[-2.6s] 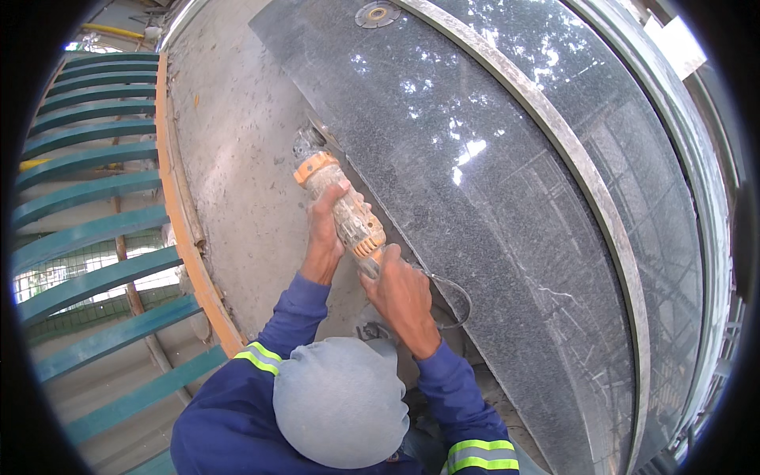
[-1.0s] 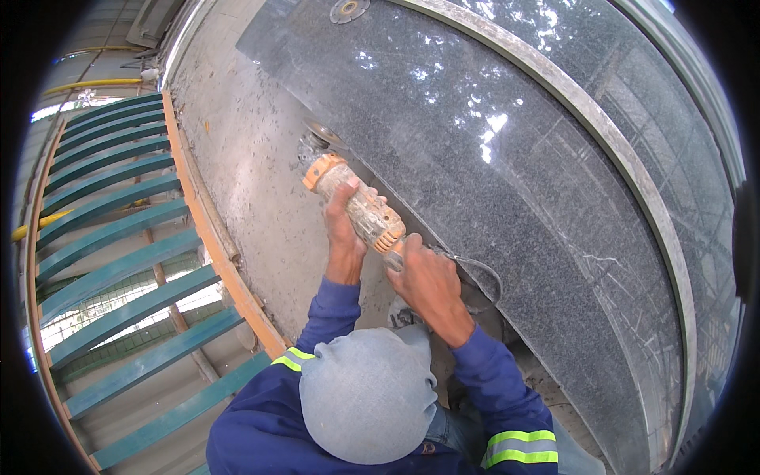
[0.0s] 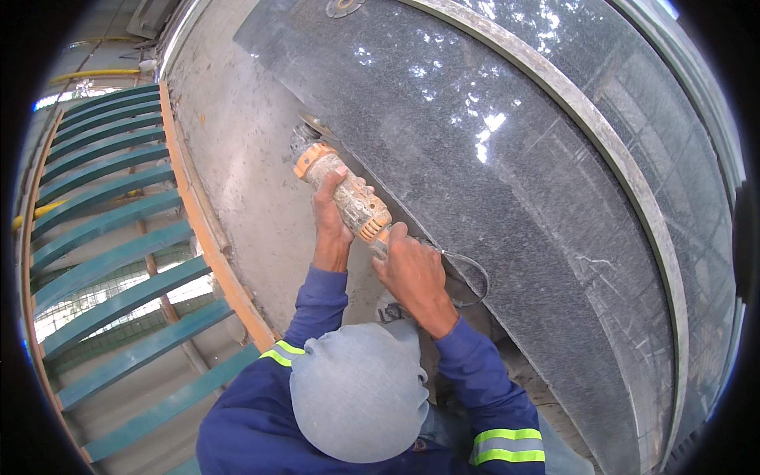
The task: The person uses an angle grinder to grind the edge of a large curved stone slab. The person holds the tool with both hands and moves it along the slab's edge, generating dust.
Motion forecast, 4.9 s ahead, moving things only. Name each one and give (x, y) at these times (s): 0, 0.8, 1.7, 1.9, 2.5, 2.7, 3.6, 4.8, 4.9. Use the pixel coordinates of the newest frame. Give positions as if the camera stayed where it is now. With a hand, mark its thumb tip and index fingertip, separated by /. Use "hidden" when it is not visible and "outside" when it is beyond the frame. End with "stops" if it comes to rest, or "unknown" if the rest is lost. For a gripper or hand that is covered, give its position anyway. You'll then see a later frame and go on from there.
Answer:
right hand: (377, 260)/(398, 245) (376, 262)/(398, 248) (381, 263)/(399, 250) (380, 262)/(398, 249) (386, 268)/(404, 254) (381, 263)/(401, 249) (383, 259)/(400, 247) (386, 270)/(406, 255) (387, 271)/(407, 257)

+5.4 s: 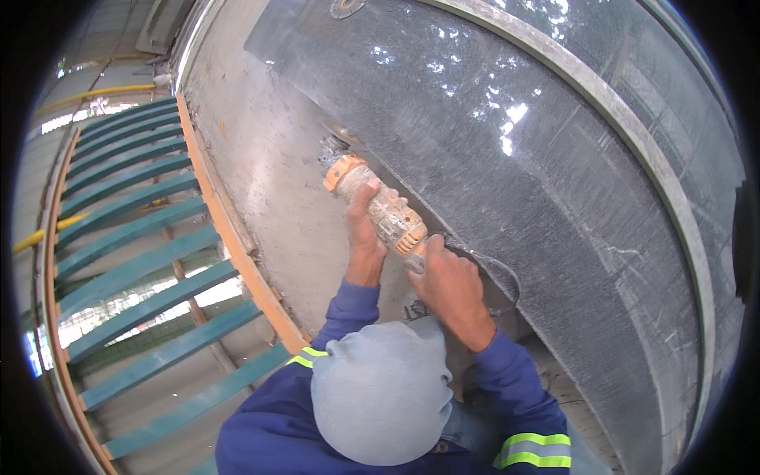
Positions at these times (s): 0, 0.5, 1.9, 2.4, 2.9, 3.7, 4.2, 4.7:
orange angle grinder: (374, 203) (377, 203) (378, 191) (381, 186) (382, 193) (375, 196) (374, 198) (378, 202)
left hand: (371, 183)/(377, 182) (376, 190)/(381, 188) (379, 174)/(382, 172) (383, 168)/(388, 169) (385, 175)/(390, 174) (371, 178)/(377, 177) stops
right hand: (415, 271)/(434, 258) (420, 281)/(441, 264) (414, 260)/(439, 244) (415, 252)/(436, 238) (418, 261)/(442, 245) (415, 266)/(432, 251) (412, 268)/(432, 253) (417, 272)/(439, 257)

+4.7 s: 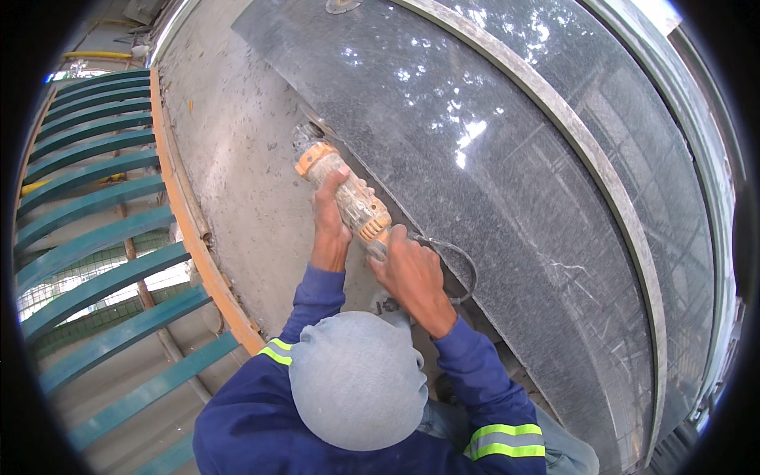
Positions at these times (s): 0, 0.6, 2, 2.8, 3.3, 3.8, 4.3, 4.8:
left hand: (343, 170)/(347, 171) (341, 164)/(346, 165) (342, 169)/(346, 169) (343, 173)/(347, 173) (343, 173)/(348, 174) (341, 171)/(347, 171) (364, 195)/(365, 193) (356, 192)/(358, 188)

